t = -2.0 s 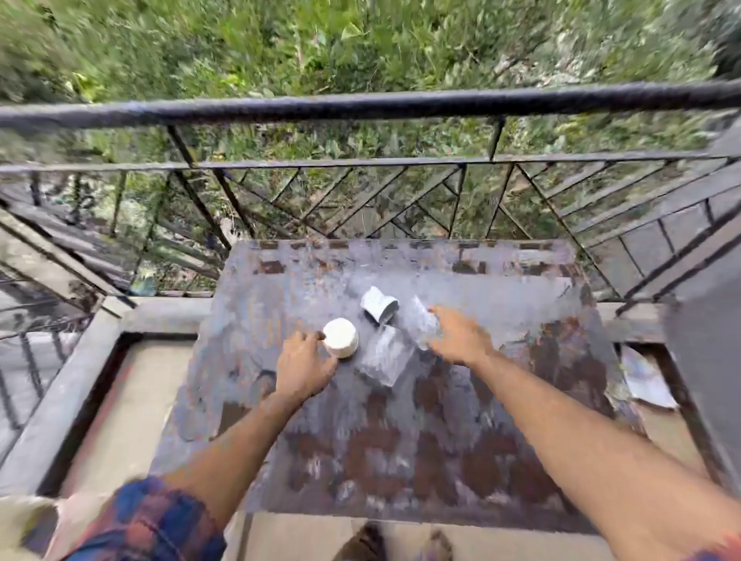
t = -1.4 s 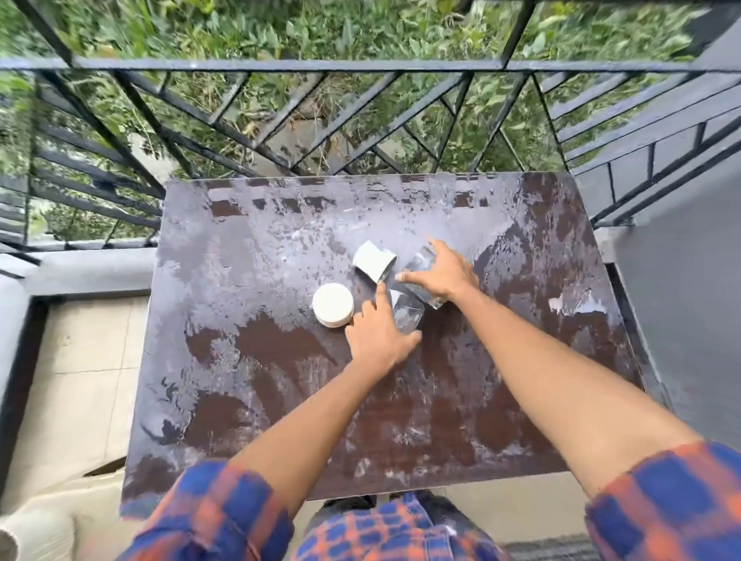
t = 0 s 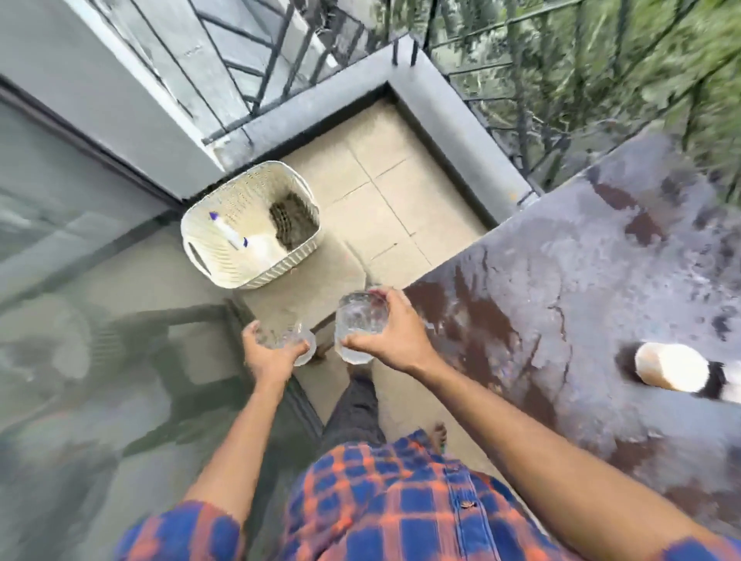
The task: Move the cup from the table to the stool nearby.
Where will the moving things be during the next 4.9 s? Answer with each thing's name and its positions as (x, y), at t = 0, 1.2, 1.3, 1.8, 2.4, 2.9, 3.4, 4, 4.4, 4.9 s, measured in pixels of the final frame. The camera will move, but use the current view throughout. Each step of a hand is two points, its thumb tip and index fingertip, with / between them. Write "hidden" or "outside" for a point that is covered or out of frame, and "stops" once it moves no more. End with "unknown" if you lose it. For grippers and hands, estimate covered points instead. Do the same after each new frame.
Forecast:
clear glass cup: (287, 341) (259, 306) stops
clear glass cup: (360, 324) (287, 287) stops
white paper cup: (670, 367) (670, 367) (670, 367) (670, 367) (670, 367) (670, 367) (675, 359) (398, 299) (310, 329) (295, 317)
small white mug: (725, 381) (725, 381) (725, 381) (725, 381) (725, 381) (725, 381) (736, 370) (526, 280) (350, 280) (333, 262)
left hand: (308, 344)/(263, 325) (278, 316)/(234, 301) (273, 321)/(234, 302) (261, 325)/(232, 312) (402, 270)/(412, 264) (641, 382)/(639, 332) (675, 384)/(677, 336) (419, 305)/(383, 274) (330, 339)/(297, 323) (314, 321)/(284, 315)
right hand: (347, 340)/(370, 292) (283, 308)/(293, 265) (285, 307)/(297, 263) (293, 301)/(302, 267) (488, 332)/(490, 326) (722, 416)/outside (715, 377)/outside (520, 290)/(534, 270) (343, 292)/(353, 264) (327, 274)/(338, 252)

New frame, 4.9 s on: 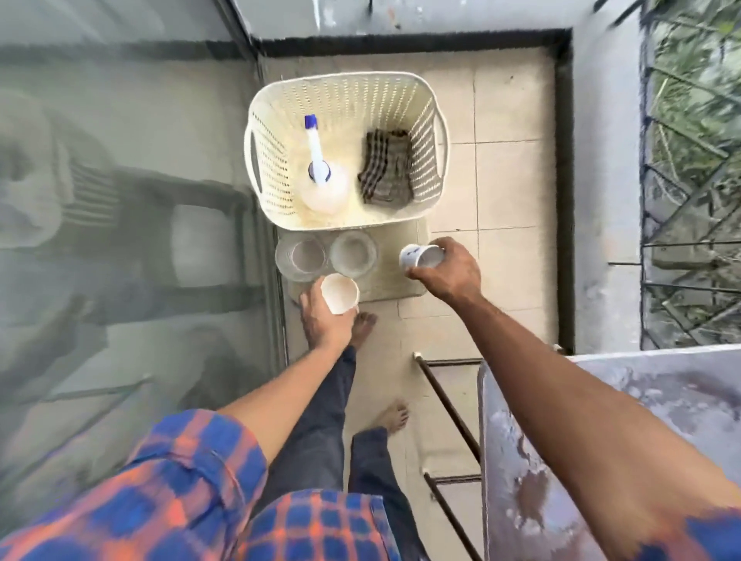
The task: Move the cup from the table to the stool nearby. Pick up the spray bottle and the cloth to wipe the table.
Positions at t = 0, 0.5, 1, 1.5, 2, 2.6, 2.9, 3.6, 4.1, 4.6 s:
small white mug: (420, 258) (406, 239) (400, 241) (396, 242) (402, 244) stops
dark checkered cloth: (387, 169) (387, 169) (387, 169) (387, 169) (387, 169) (387, 169) (387, 169) (387, 169) (387, 146) (378, 142)
left hand: (356, 307)/(325, 279) (361, 301)/(318, 283) (363, 303)/(311, 285) (351, 304)/(316, 286) (354, 302)/(319, 280) (334, 321)/(307, 296) (291, 312)/(289, 307) (326, 204)/(304, 142) (348, 162)/(314, 133) (332, 128)/(308, 108)
right hand: (406, 271)/(431, 246) (391, 248)/(416, 225) (398, 266)/(413, 232) (406, 277)/(412, 240) (418, 270)/(428, 241) (416, 274)/(428, 245) (434, 255)/(434, 237) (361, 181)/(360, 145) (358, 171)/(373, 157) (384, 168)/(387, 141)

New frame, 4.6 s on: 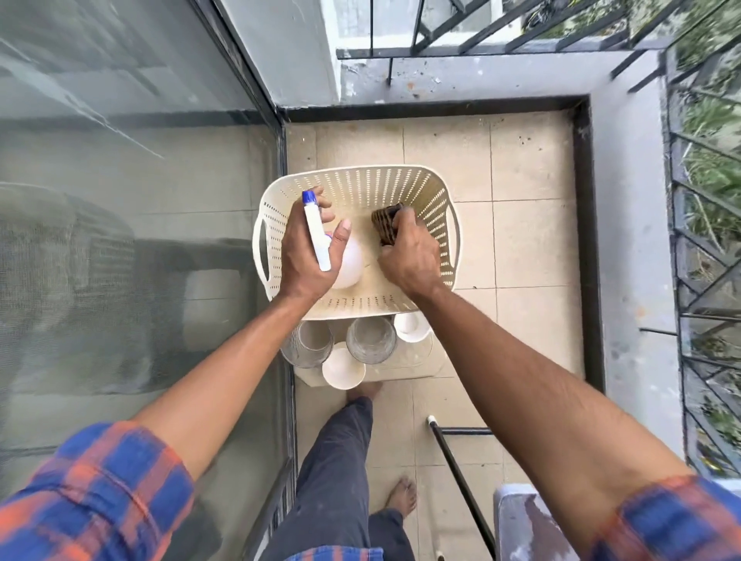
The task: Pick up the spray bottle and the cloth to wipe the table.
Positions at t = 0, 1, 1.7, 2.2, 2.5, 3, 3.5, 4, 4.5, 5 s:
white spray bottle with blue nozzle: (331, 252) outside outside outside outside outside outside outside outside outside
dark checkered cloth: (390, 224) outside outside outside outside outside outside outside outside outside
left hand: (342, 220)/(320, 198) outside outside outside outside outside outside outside outside outside
right hand: (396, 248)/(400, 222) outside outside outside outside outside outside outside outside outside

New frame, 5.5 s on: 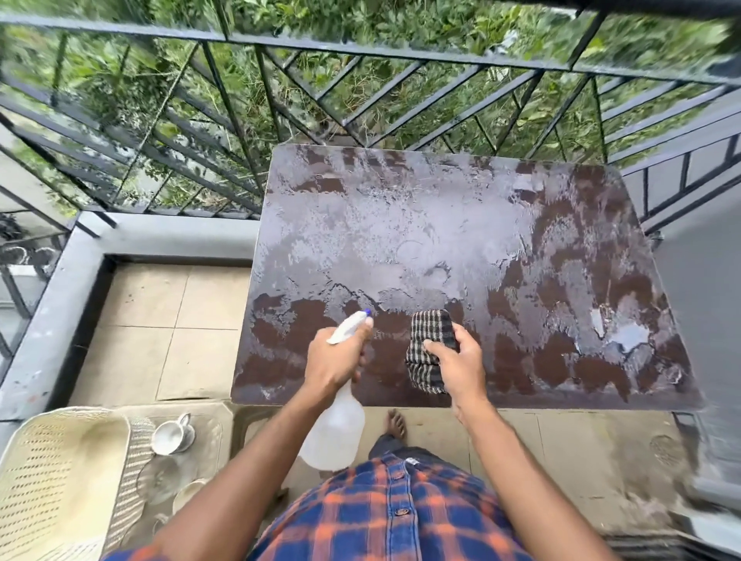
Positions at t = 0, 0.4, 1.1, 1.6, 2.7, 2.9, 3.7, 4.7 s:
white spray bottle with blue nozzle: (337, 414) (333, 371) (350, 340) (331, 302) (319, 259) (301, 254) (340, 239) (252, 203)
dark checkered cloth: (431, 350) (436, 306) (415, 282) (416, 270) (401, 258) (389, 250) (422, 214) (422, 165)
left hand: (369, 321)/(366, 353) (330, 280)/(339, 307) (352, 251)/(359, 275) (322, 211)/(325, 245) (312, 176)/(320, 200) (290, 166)/(298, 201) (360, 170)/(362, 185) (260, 137)/(265, 151)
right hand: (427, 347)/(431, 330) (432, 305)/(434, 289) (409, 277)/(411, 265) (412, 266)/(415, 253) (398, 254)/(402, 244) (384, 246)/(388, 236) (421, 210)/(426, 204) (398, 157)/(417, 148)

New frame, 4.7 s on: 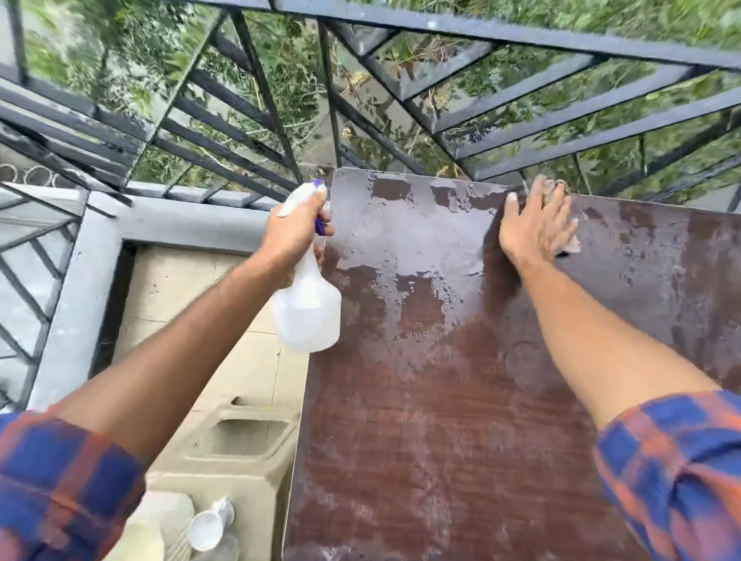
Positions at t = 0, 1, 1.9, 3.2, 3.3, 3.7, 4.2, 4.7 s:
white spray bottle with blue nozzle: (307, 291) (313, 342) (295, 356) (312, 413) (321, 426) (328, 472) (320, 517) (263, 552)
dark checkered cloth: (546, 214) (552, 244) (373, 230) (463, 301) (554, 307) (445, 375) (593, 387) (342, 365)
left hand: (321, 189)/(327, 207) (348, 240)/(350, 259) (322, 253)/(330, 273) (351, 314)/(342, 342) (364, 327)/(352, 354) (367, 364)/(364, 393) (357, 401)/(358, 430) (282, 432)/(288, 452)
right hand: (512, 199)/(541, 182) (520, 229)/(554, 211) (343, 243)/(346, 208) (436, 321)/(443, 286) (529, 322)/(548, 293) (408, 383)/(430, 345) (565, 392)/(591, 369) (338, 392)/(332, 353)

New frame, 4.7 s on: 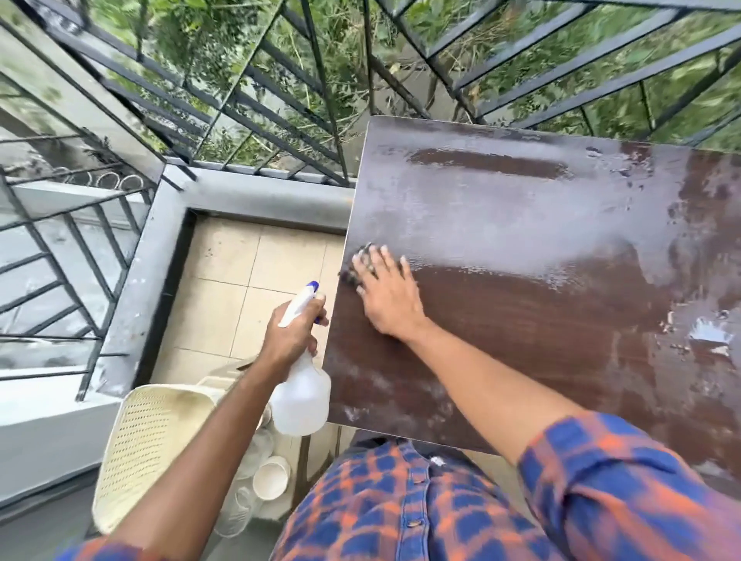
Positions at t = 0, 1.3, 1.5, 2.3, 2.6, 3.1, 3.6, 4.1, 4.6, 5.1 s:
white spray bottle with blue nozzle: (301, 382) (360, 477) (369, 484) (299, 497) (267, 503) (280, 492) (272, 474) (277, 449) (289, 390) (316, 306)
dark checkered cloth: (368, 268) (500, 363) (608, 374) (389, 402) (321, 399) (446, 430) (342, 378) (359, 384) (346, 297) (370, 162)
left hand: (319, 295)/(322, 315) (370, 381)/(372, 397) (378, 387)/(382, 403) (303, 410)/(306, 414) (270, 416)/(271, 410) (291, 400)/(294, 413) (280, 385)/(284, 397) (282, 359)/(286, 366) (290, 306)/(292, 313) (326, 227)/(325, 231)
right hand: (364, 290)/(360, 259) (491, 386)/(488, 350) (595, 394)/(606, 363) (365, 420)/(378, 382) (318, 431)/(295, 406) (446, 457)/(427, 421) (350, 397)/(327, 371) (367, 408)/(338, 392) (353, 323)/(328, 308) (374, 176)/(355, 160)

